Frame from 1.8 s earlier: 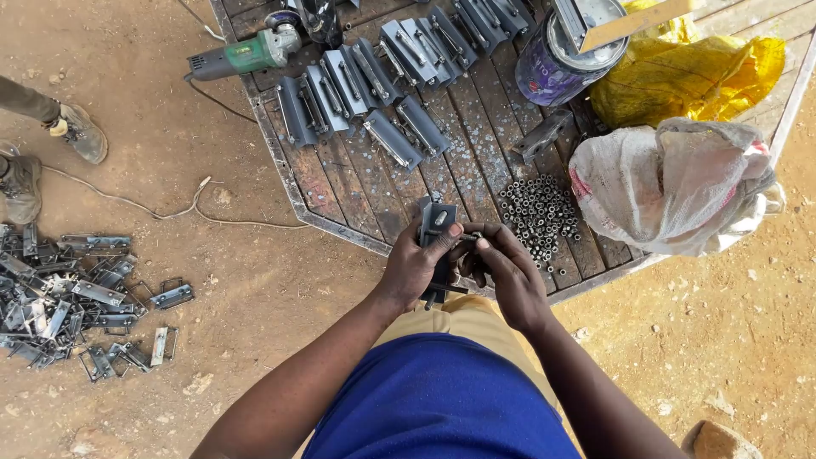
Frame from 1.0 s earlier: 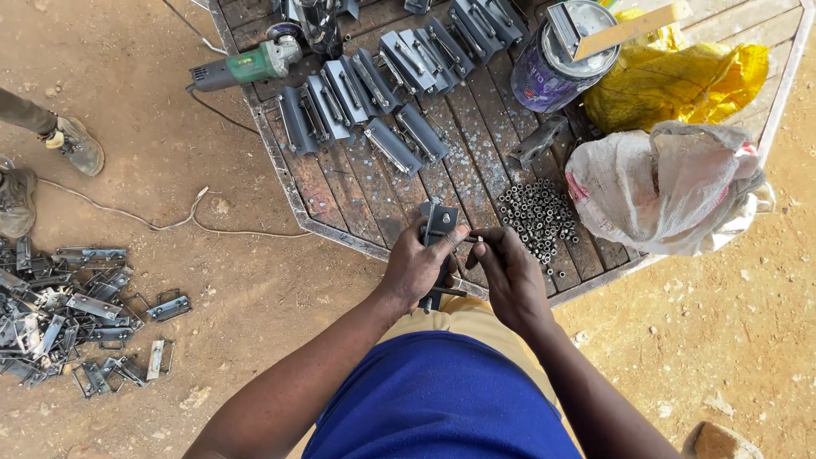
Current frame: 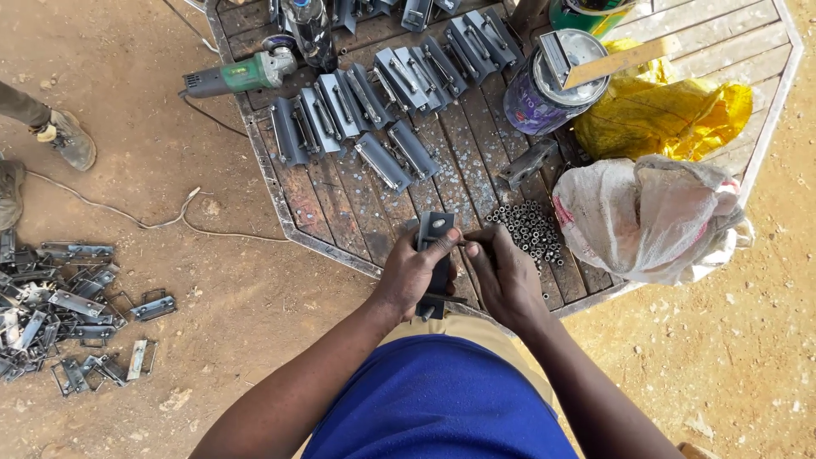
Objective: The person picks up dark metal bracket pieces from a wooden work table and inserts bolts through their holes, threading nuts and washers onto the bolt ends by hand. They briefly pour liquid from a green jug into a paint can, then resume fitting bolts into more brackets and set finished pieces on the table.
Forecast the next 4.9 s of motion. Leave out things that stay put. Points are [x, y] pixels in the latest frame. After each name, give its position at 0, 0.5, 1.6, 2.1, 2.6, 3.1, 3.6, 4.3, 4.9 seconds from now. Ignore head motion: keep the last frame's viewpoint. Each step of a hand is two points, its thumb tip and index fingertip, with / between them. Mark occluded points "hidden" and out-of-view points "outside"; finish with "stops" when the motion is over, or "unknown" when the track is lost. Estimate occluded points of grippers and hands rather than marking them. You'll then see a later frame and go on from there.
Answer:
dark metal angle bracket with bolts: [435, 260] [435, 252] [437, 248] [441, 243] [432, 245] [424, 246] [424, 247] [423, 247] [435, 246]
small steel nut: hidden hidden [474, 241] [473, 245] [466, 236] [453, 213] [452, 210] [452, 211] [468, 212]
left hand: [465, 228]/[454, 241] [463, 227]/[449, 238] [466, 223]/[452, 235] [467, 224]/[452, 229] [456, 222]/[448, 228] [441, 229]/[427, 222] [458, 250]/[429, 222] [452, 251]/[429, 225] [468, 257]/[445, 220]
right hand: [471, 247]/[469, 238] [477, 234]/[469, 265] [468, 249]/[471, 242] [476, 226]/[484, 267] [494, 219]/[467, 254] [476, 258]/[470, 251] [470, 266]/[463, 252] [461, 265]/[457, 251] [472, 266]/[466, 269]

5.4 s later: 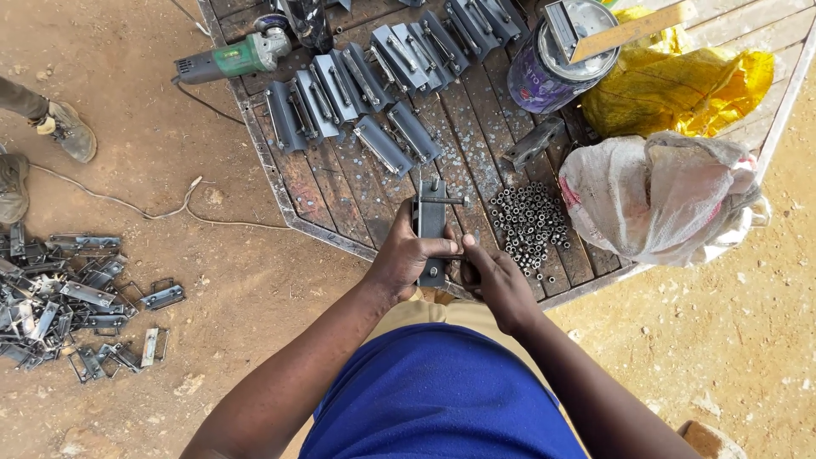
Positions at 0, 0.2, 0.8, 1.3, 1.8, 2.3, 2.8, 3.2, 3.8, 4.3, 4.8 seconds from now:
dark metal angle bracket with bolts: [431, 233] [427, 229] [449, 228] [455, 218] [467, 212] [462, 241] [456, 252] [459, 252] [460, 253] [460, 258] [454, 260]
small steel nut: [465, 200] [460, 194] [488, 200] [491, 190] [508, 185] hidden hidden hidden hidden hidden hidden
small steel nut: hidden hidden [481, 257] [492, 250] [503, 248] hidden hidden hidden hidden hidden hidden
small steel nut: hidden hidden hidden hidden hidden [515, 209] [492, 215] [500, 223] [503, 223] [499, 230] [496, 238]
left hand: [461, 245]/[440, 207] [459, 240]/[436, 201] [473, 238]/[458, 199] [434, 170]/[478, 191] [452, 162]/[499, 181] [437, 188]/[451, 196] [453, 193]/[469, 207] [462, 201]/[471, 214] [459, 200]/[473, 207] [462, 205]/[479, 211] [457, 207]/[474, 214]
right hand: [466, 238]/[467, 280] [461, 250]/[461, 253] [484, 228]/[489, 274] [546, 286]/[555, 278] [560, 264]/[558, 267] [516, 216]/[518, 205] [490, 225]/[492, 212] [499, 201]/[512, 246] [502, 228]/[494, 224] [508, 218]/[492, 255] [497, 211]/[500, 265]

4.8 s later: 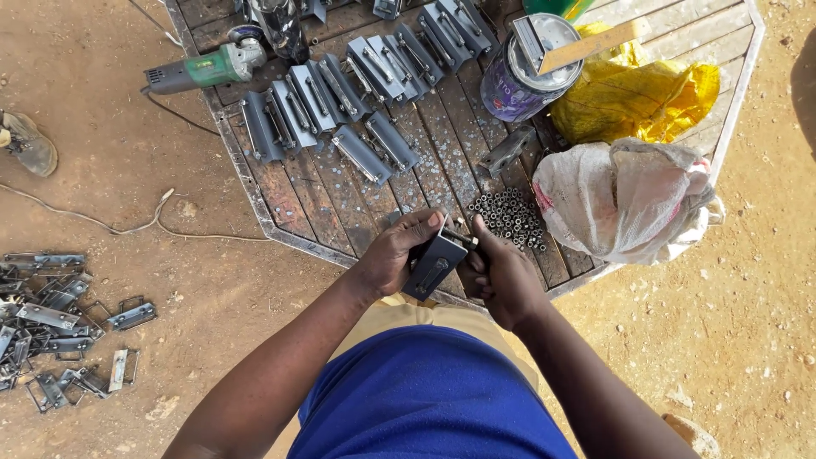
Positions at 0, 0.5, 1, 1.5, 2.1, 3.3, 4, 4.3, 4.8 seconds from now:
dark metal angle bracket with bolts: [435, 264] [428, 262] [428, 263] [424, 264] [412, 274] [413, 251] [413, 249] [413, 252] [403, 227]
small steel nut: hidden hidden hidden hidden [462, 242] [444, 205] [442, 208] [442, 210] hidden
small steel nut: hidden hidden hidden hidden [463, 304] [460, 267] [454, 267] [452, 267] hidden
small steel nut: [474, 241] [465, 240] [459, 240] [452, 239] [431, 227] [411, 184] [411, 187] [413, 190] hidden
left hand: [436, 212]/[452, 219] [433, 210]/[448, 225] [433, 210]/[448, 224] [426, 199]/[450, 225] [428, 234]/[438, 235] [387, 179]/[424, 200] [394, 183]/[426, 203] [396, 187]/[429, 204] [413, 189]/[398, 208]
right hand: [475, 215]/[479, 268] [476, 234]/[459, 256] [461, 243]/[464, 241] [458, 245]/[455, 223] [478, 225]/[466, 273] [451, 279]/[452, 270] [448, 267]/[448, 273] [466, 240]/[466, 285] [482, 249]/[472, 243]

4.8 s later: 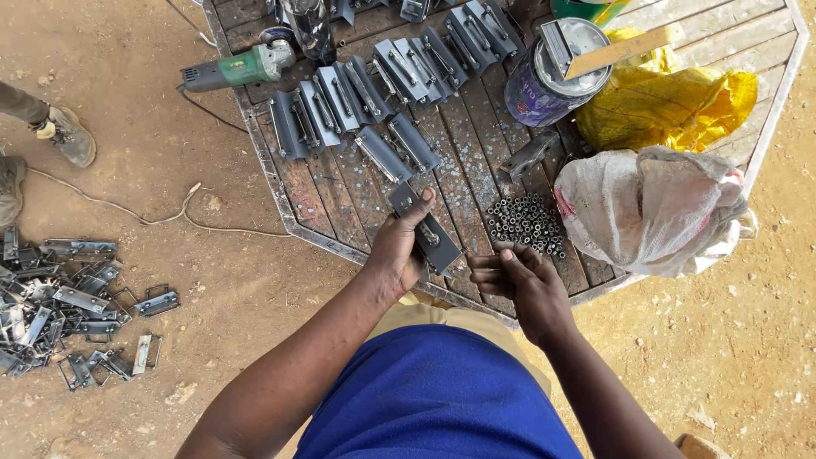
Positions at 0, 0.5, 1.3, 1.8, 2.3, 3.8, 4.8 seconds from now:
left hand: [437, 190]/[420, 209] [437, 187]/[425, 204] [453, 190]/[429, 185] [456, 192]/[430, 180] [459, 196]/[438, 183] [460, 191]/[445, 187] [452, 196]/[447, 188]
right hand: [502, 253]/[492, 247] [475, 261]/[461, 246] [459, 271]/[455, 271] [461, 271]/[457, 271] [466, 268]/[465, 288] [463, 251]/[468, 295] [484, 245]/[469, 281]

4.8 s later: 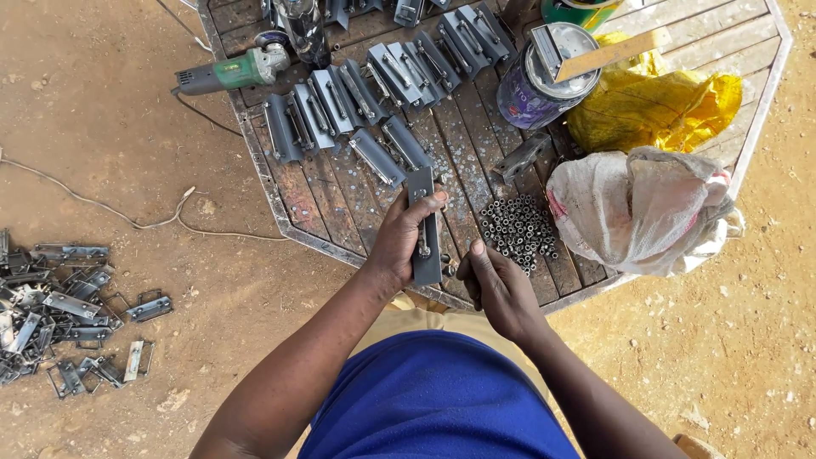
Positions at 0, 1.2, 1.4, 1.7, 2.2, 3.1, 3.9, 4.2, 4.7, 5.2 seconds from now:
dark metal angle bracket with bolts: [376, 158] [376, 157] [370, 160] [366, 174] [429, 231] [437, 240] [439, 237] [438, 247] [435, 256] [413, 251]
small steel nut: hidden hidden hidden hidden hidden hidden hidden [505, 233] [475, 241] [476, 231]
left hand: [443, 196]/[439, 189] [389, 142]/[339, 166] [393, 140]/[346, 166] [387, 170]/[365, 169] [441, 213]/[425, 221] [455, 225]/[431, 222] [446, 232]/[438, 211] [453, 233]/[441, 226] [451, 235]/[437, 226] [434, 232]/[432, 219]
right hand: [475, 244]/[461, 281] [498, 253]/[489, 273] [508, 252]/[499, 269] [531, 266]/[539, 275] [542, 248]/[555, 245] [551, 251]/[550, 249] [537, 228]/[527, 217] [512, 236]/[497, 220] [479, 246]/[470, 229] [476, 239]/[472, 223]

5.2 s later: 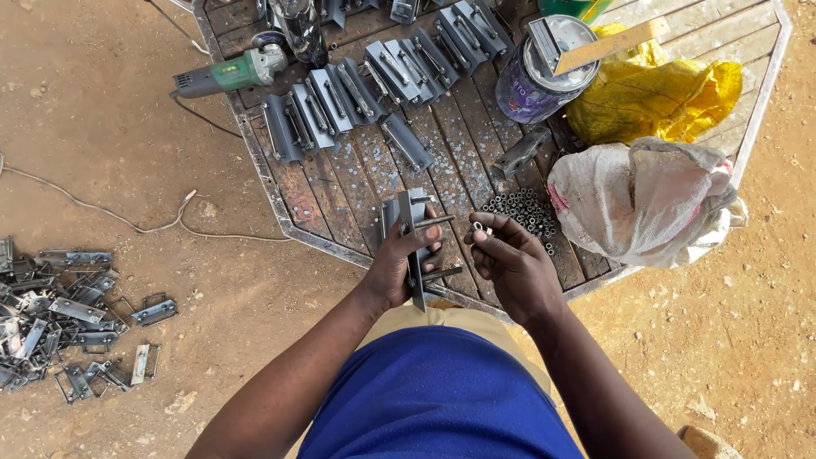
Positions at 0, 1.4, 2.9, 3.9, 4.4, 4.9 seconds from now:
dark metal angle bracket with bolts: [416, 249] [437, 264] [469, 266] [453, 253] stops
small steel nut: [478, 227] [480, 229] [508, 240] hidden hidden hidden
left hand: [437, 229]/[434, 216] [467, 268]/[444, 217] [496, 284]/[467, 221] [464, 276]/[458, 234] [461, 273]/[456, 217] [466, 278]/[466, 240]
right hand: [478, 235]/[473, 218] [475, 239]/[485, 224] [504, 247]/[509, 237] [488, 236]/[481, 240] [491, 221]/[493, 261] [504, 216]/[483, 263]

